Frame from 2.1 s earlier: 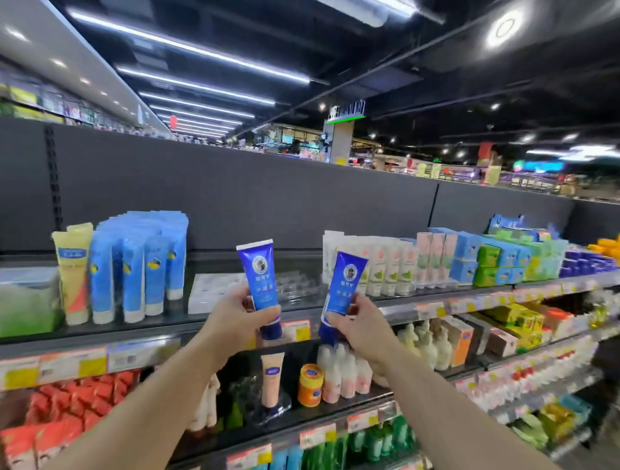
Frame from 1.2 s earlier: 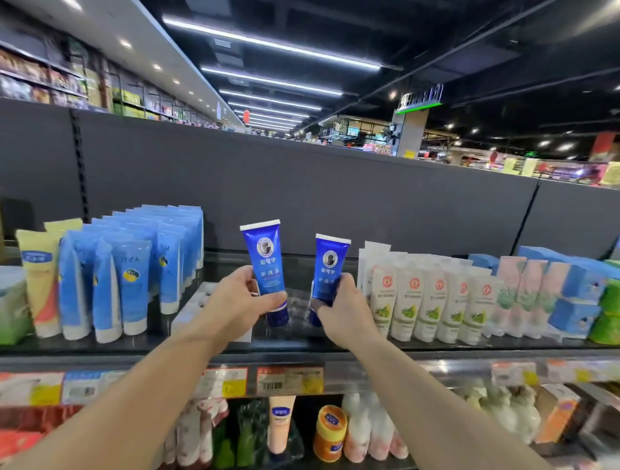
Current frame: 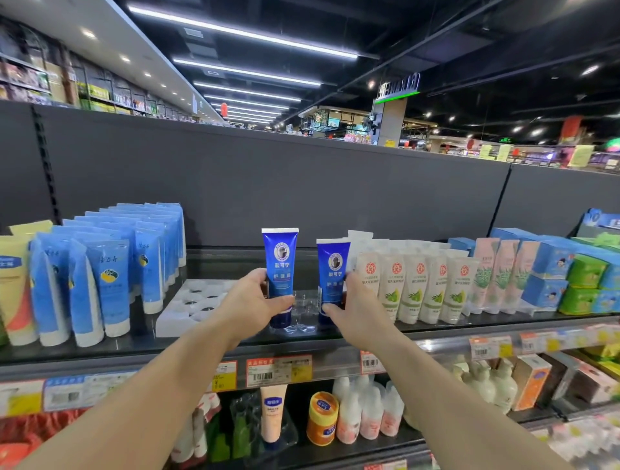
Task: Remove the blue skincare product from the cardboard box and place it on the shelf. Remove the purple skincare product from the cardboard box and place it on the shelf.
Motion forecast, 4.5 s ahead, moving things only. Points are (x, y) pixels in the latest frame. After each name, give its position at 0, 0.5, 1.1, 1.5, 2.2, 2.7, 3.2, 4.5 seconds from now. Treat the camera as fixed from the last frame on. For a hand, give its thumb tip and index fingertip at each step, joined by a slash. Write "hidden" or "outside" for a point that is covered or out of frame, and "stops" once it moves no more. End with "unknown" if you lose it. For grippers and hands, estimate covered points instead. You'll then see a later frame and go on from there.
blue hand cream tube: (280, 276) (280, 277) (287, 278) (286, 281) (289, 279) (295, 277) stops
left hand: (294, 292)/(282, 273) (294, 293)/(281, 276) (299, 298)/(285, 275) (297, 306)/(285, 281) (296, 310)/(277, 288) (291, 305)/(264, 281) (146, 400)/(111, 374) unknown
right hand: (322, 302)/(334, 278) (325, 305)/(337, 289) (325, 312)/(334, 294) (322, 311)/(333, 293) (324, 310)/(335, 296) (331, 305)/(338, 291) (222, 373)/(229, 341) unknown

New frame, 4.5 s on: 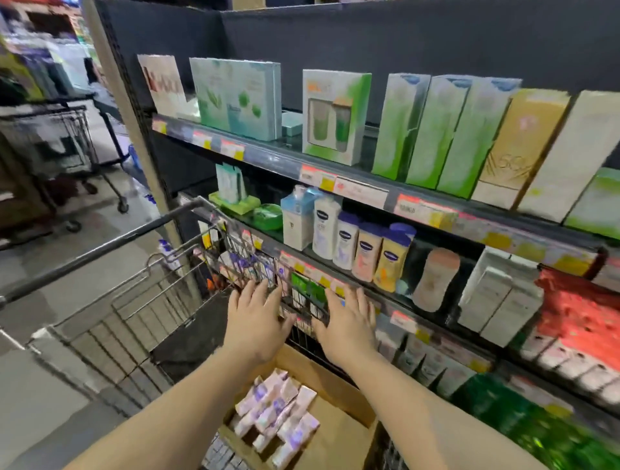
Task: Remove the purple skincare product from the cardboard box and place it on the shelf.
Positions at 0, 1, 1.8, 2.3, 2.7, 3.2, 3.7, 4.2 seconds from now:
pink and purple tube: hidden (277, 390) (278, 392) (268, 401) (335, 337) outside outside outside
pink and purple tube: (295, 440) (304, 452) (267, 372) (262, 373) (321, 318) outside outside outside
left hand: (296, 309)/(281, 279) (269, 387)/(269, 380) (265, 374)/(266, 381) (262, 373)/(261, 377) (316, 333)/(316, 339) outside outside outside
right hand: (315, 313)/(328, 283) (284, 439)/(300, 446) (258, 399)/(274, 386) (259, 405)/(261, 406) (314, 358)/(322, 348) outside outside outside

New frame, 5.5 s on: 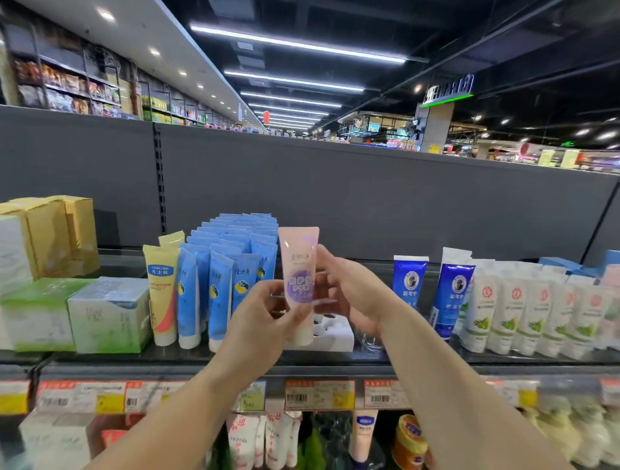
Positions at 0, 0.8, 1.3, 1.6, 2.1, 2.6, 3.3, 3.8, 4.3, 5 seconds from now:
pink and purple tube: (299, 283) (331, 265) (331, 264) (326, 270) stops
left hand: (310, 302)/(295, 284) (313, 336)/(328, 319) (317, 338)/(329, 316) (315, 336)/(324, 313) outside/(197, 445) outside outside outside outside outside
right hand: (308, 253)/(298, 270) (321, 275)/(333, 258) (316, 275)/(337, 261) (323, 285)/(339, 279) (231, 446)/(258, 402) outside outside outside outside outside

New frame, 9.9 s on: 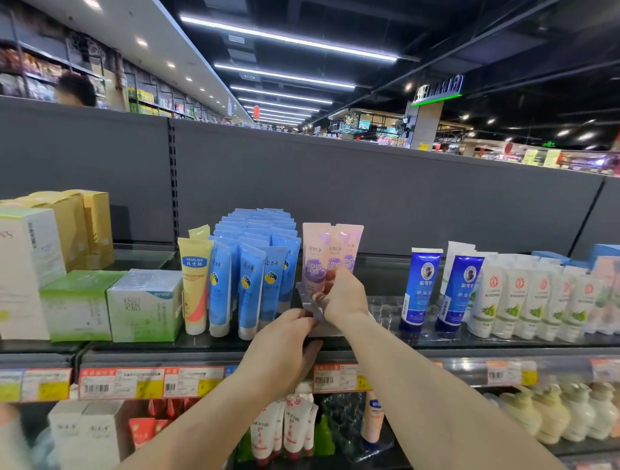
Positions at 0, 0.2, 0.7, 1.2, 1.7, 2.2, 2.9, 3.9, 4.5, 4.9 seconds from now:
left hand: (324, 330)/(328, 304) (324, 333)/(329, 308) (322, 331)/(328, 307) (318, 333)/(320, 316) (293, 365)/(288, 352) outside outside outside outside outside
right hand: (319, 289)/(324, 280) (311, 288)/(331, 287) (316, 295)/(330, 295) (326, 296)/(335, 300) (312, 349)/(313, 356) outside outside outside outside outside

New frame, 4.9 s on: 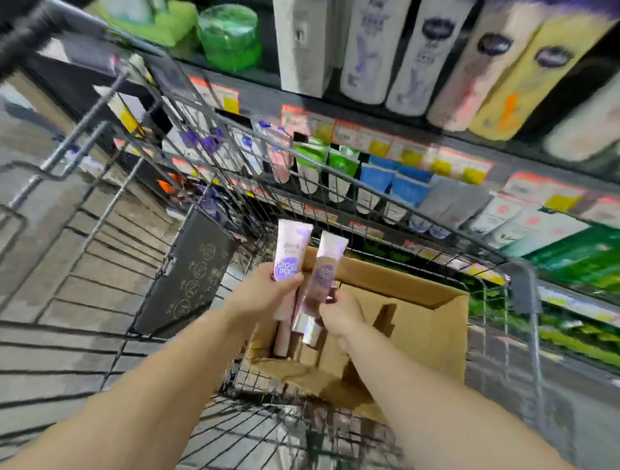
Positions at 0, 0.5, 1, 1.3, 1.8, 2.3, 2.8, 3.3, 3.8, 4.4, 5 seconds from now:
pink and purple tube: (323, 276) outside hidden hidden hidden hidden hidden hidden hidden hidden hidden
pink and purple tube: (288, 266) outside hidden hidden hidden hidden hidden hidden hidden hidden hidden
left hand: (306, 272)/(299, 282) outside unknown
right hand: (314, 304)/(312, 300) (616, 304)/outside unknown

